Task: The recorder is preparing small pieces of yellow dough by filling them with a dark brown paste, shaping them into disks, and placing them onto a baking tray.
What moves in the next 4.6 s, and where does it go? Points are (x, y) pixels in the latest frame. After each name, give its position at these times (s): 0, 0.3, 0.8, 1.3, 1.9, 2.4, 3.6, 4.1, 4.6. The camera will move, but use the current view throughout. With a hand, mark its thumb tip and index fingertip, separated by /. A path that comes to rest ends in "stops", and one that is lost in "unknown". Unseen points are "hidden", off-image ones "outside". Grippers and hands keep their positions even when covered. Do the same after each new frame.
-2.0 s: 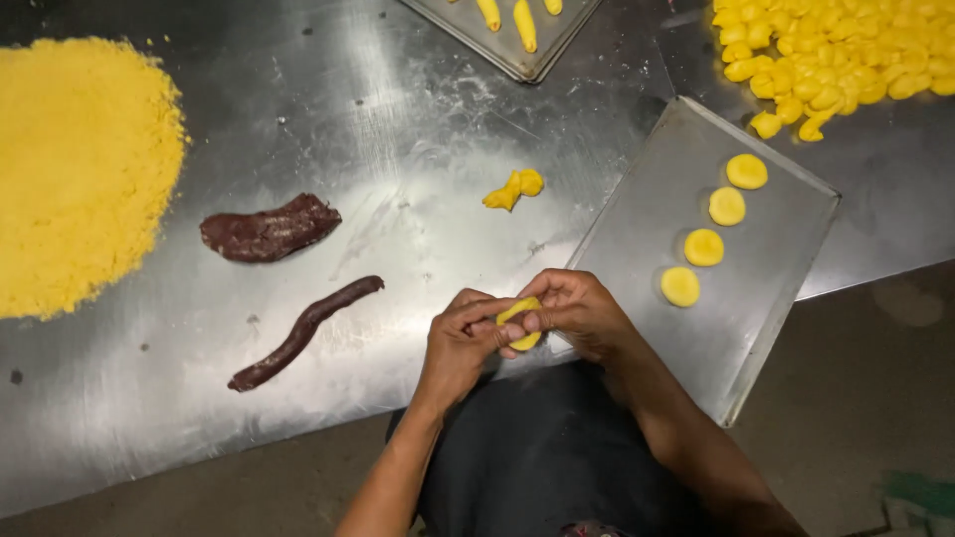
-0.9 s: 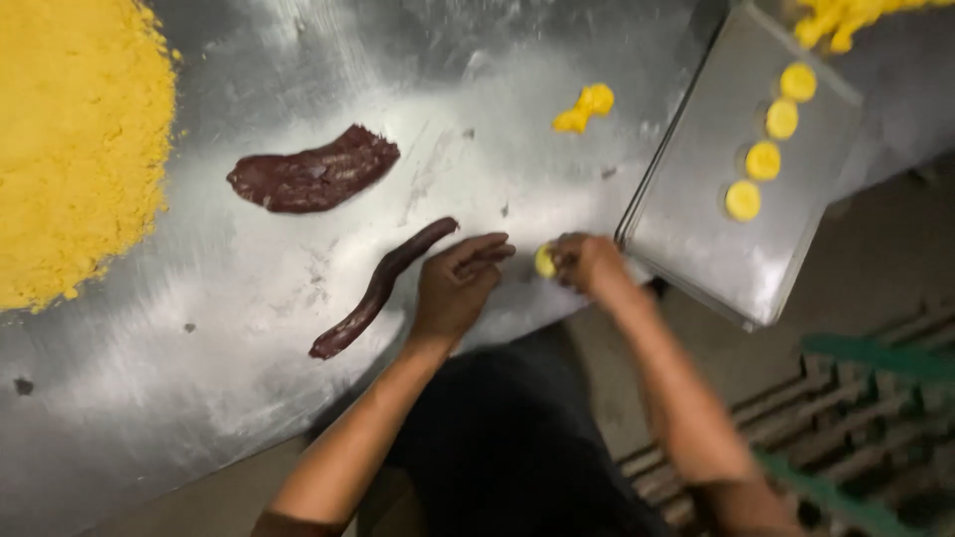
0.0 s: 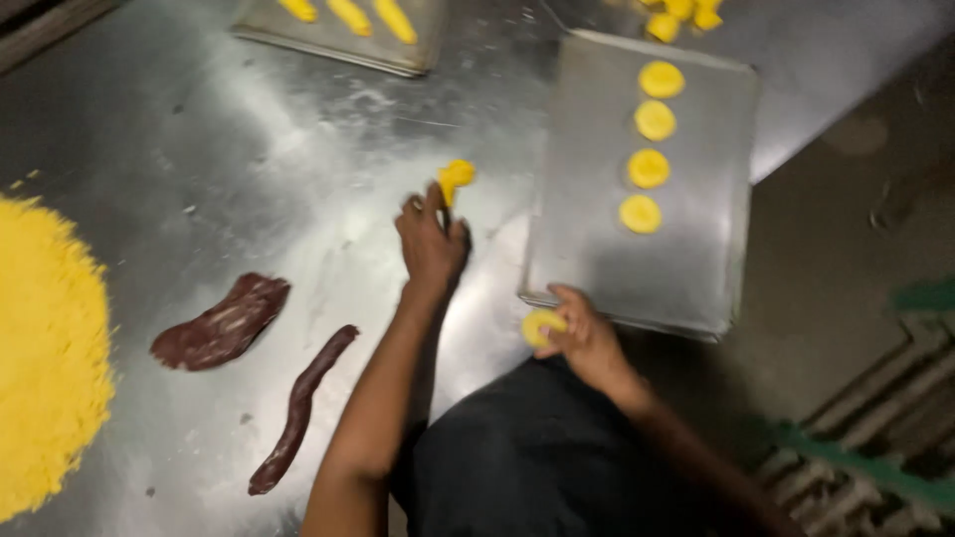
yellow dough piece: (543, 328) (640, 258) (576, 234) (615, 277) stops
yellow dough piece: (460, 173) (474, 178) (432, 282) (431, 210) stops
thin rope of brown paste: (300, 403) (300, 403) (300, 403) (300, 403) (310, 363) (311, 350) (307, 353) (311, 354) (315, 355)
left hand: (460, 222)/(435, 181) (474, 191)/(465, 173) (447, 282)/(439, 258) (403, 326)/(367, 291) (338, 411)/(291, 365) (331, 405)/(292, 366) (312, 411)/(280, 366) unknown
right hand: (546, 327)/(546, 300) (643, 278)/(652, 246) (582, 233)/(578, 213) (496, 281)/(485, 261) (466, 347)/(460, 343) (469, 344)/(463, 345) (455, 357)/(450, 355) (464, 353)/(461, 352) (460, 351)/(455, 351)

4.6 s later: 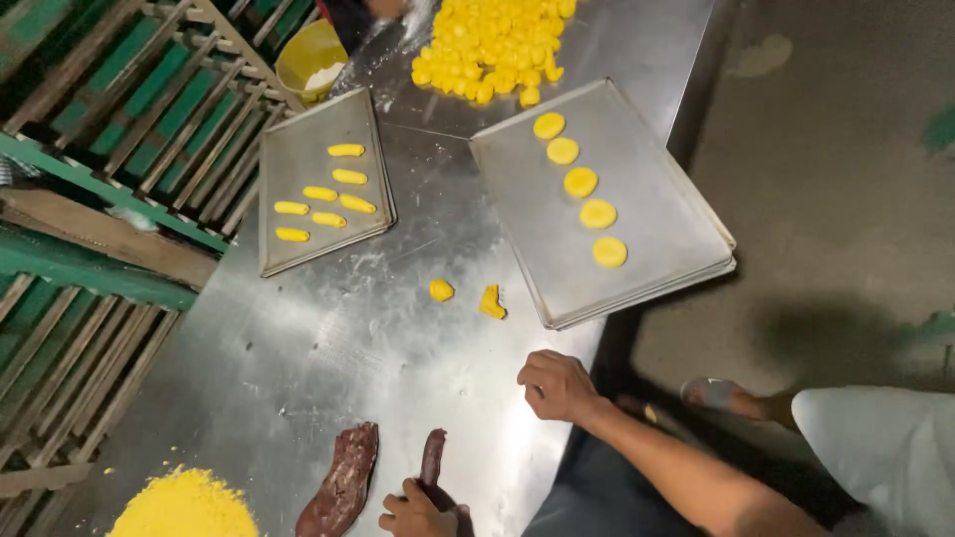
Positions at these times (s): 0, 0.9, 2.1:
right hand: (531, 381)/(526, 382) (534, 379)/(529, 380) (449, 488)/(438, 487)

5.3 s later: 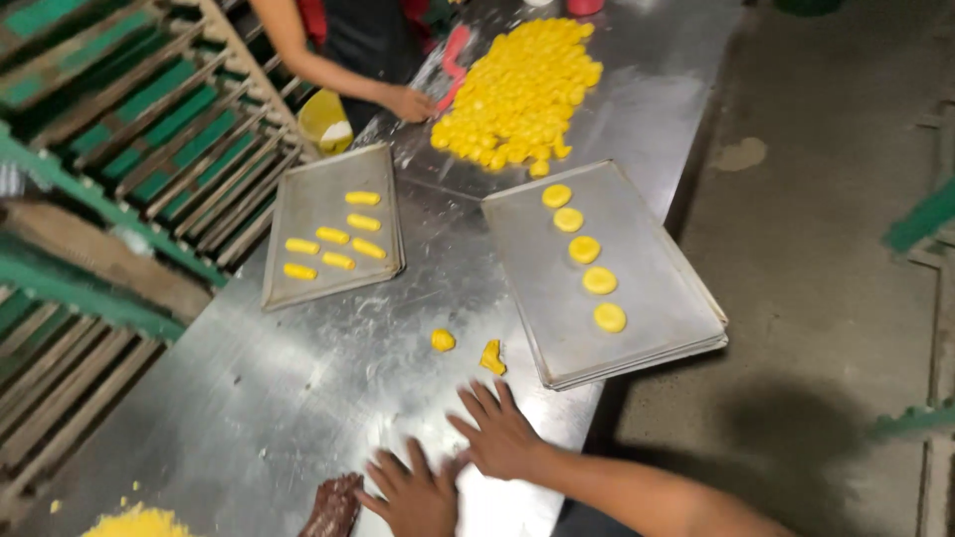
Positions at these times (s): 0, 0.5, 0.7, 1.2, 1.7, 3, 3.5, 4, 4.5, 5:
yellow dough piece: (442, 340) (442, 340) (442, 340) (438, 322) outside (489, 389) (498, 421) (497, 447) (513, 443) (528, 439)
thin rope of brown paste: (454, 465) (463, 489) (429, 475) (404, 473) (399, 476) (381, 474) stops
right hand: (463, 458)/(453, 416) (500, 446)/(474, 432) (491, 431)/(476, 420) (488, 414)/(477, 412) (437, 423)/(428, 418) (508, 393)/(483, 384) (504, 427)/(485, 423) (501, 442)/(497, 437) (457, 457)/(432, 415) (525, 427)/(512, 412)

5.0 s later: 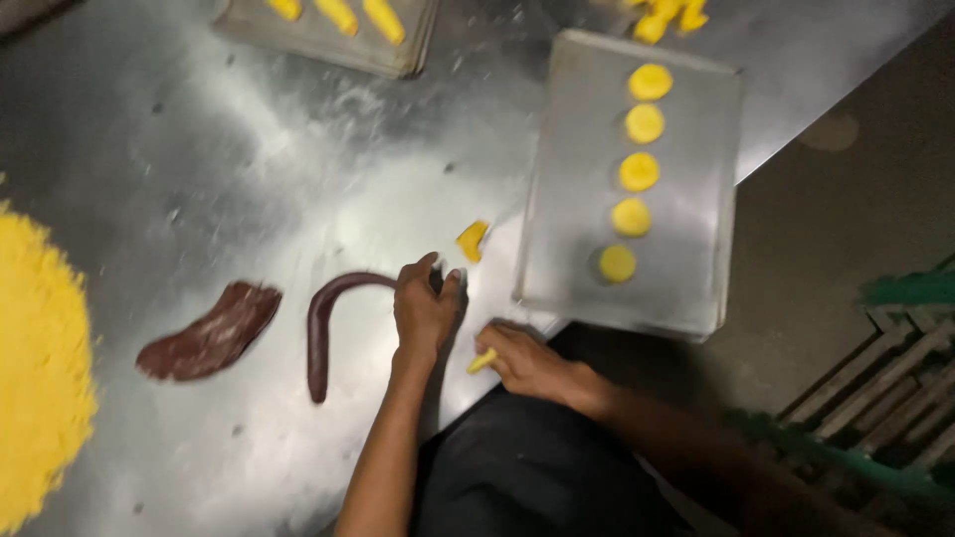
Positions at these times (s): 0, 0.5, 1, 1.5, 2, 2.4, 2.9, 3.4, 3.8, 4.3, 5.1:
yellow dough piece: (483, 359) (710, 78) (705, 89) stops
yellow dough piece: (472, 240) (463, 293) (392, 314) (321, 425) (372, 323) (468, 297) (502, 280) (476, 321) (478, 330) (460, 345) (605, 63)
small bit of brown paste: hidden hidden hidden hidden (415, 314) (476, 305) (506, 279) hidden hidden hidden hidden
left hand: (451, 271)/(438, 255) (481, 280)/(471, 273) (401, 308)/(387, 296) (314, 433)/(308, 422) (374, 365)/(355, 328) (470, 333)/(460, 293) (510, 287)/(505, 267) (471, 356)/(455, 300) (363, 370)/(367, 342) (379, 349)/(387, 331) (527, 293)/(513, 268)
right hand: (487, 348)/(483, 327) (713, 97)/(715, 70) (664, 109)/(662, 94) (391, 300)/(395, 278) (416, 323)/(412, 313) (476, 310)/(476, 291) (528, 273)/(509, 253) (470, 333)/(467, 318) (468, 302)/(481, 286) (434, 290)/(465, 250) (602, 88)/(598, 65)

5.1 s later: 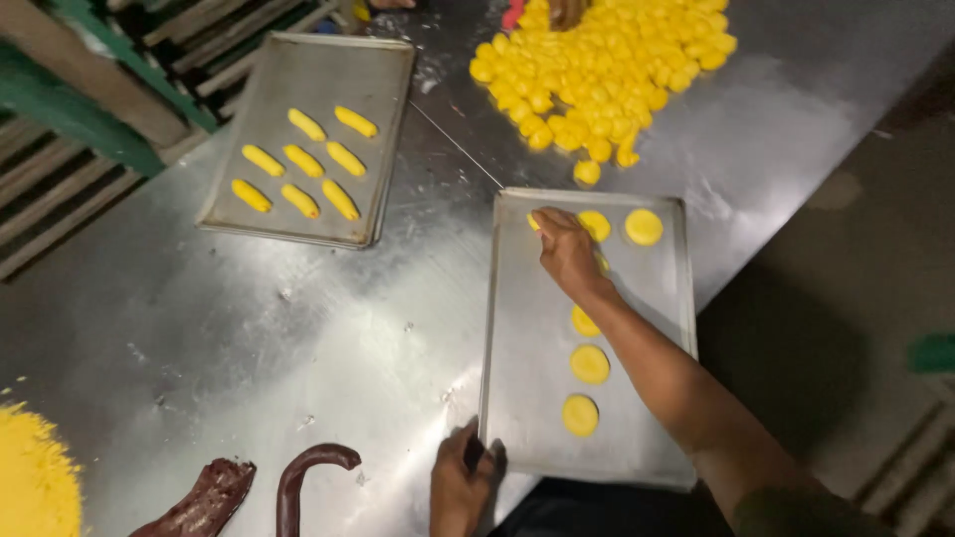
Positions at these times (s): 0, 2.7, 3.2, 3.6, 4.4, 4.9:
yellow dough piece: (536, 221) hidden (594, 199) stops
handful of yellow dough lumps: hidden hidden hidden hidden outside (766, 3)
left hand: (487, 456)/(472, 425) (751, 306)/(753, 310) (803, 208)/(785, 207) (731, 143)/(709, 125) (707, 104)/(683, 77) (701, 88)/(679, 73)
right hand: (542, 236)/(535, 216) (838, 379)/(832, 371) (864, 175)/(852, 169) (803, 112)/(789, 105) (688, 30)/outside (741, 31)/(732, 3)

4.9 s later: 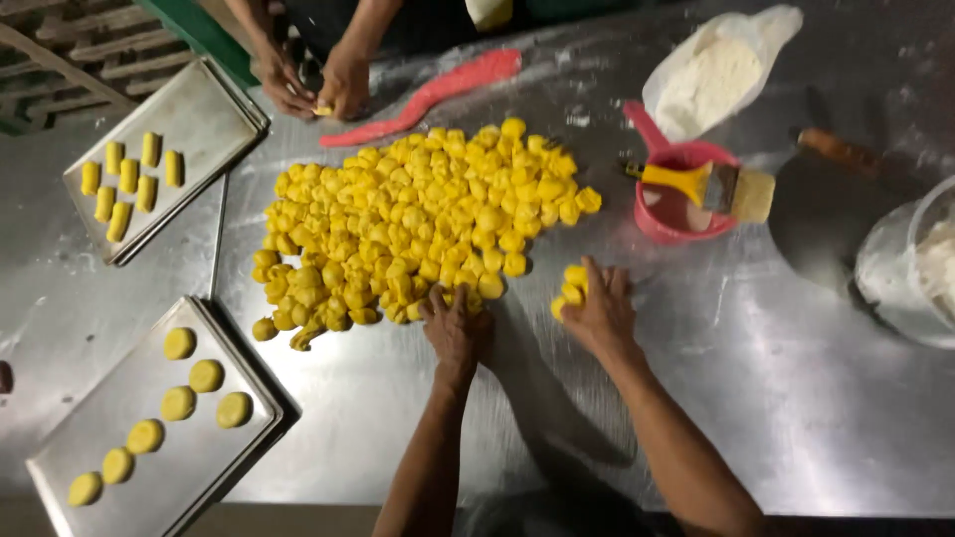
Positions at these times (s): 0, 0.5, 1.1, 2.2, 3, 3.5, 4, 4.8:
handful of yellow dough lumps: (571, 291) (515, 389) (180, 458) outside stops
handful of yellow dough lumps: hidden hidden hidden (353, 305) (401, 276) (478, 443) (339, 415) (82, 318)
left hand: (485, 317)/(467, 287) (517, 366)/(533, 364) (246, 400)/(277, 389) (341, 305)/(321, 299) (433, 283)/(403, 259) (454, 465)/(419, 410) (301, 398)/(324, 399) (303, 266)/(275, 241)
right hand: (572, 294)/(585, 257) (560, 366)/(546, 348) (355, 420)/(362, 362) (518, 470)/(521, 435) (553, 451)/(548, 420) (473, 417)/(451, 423) (380, 435)/(403, 373) (415, 476)/(430, 438)

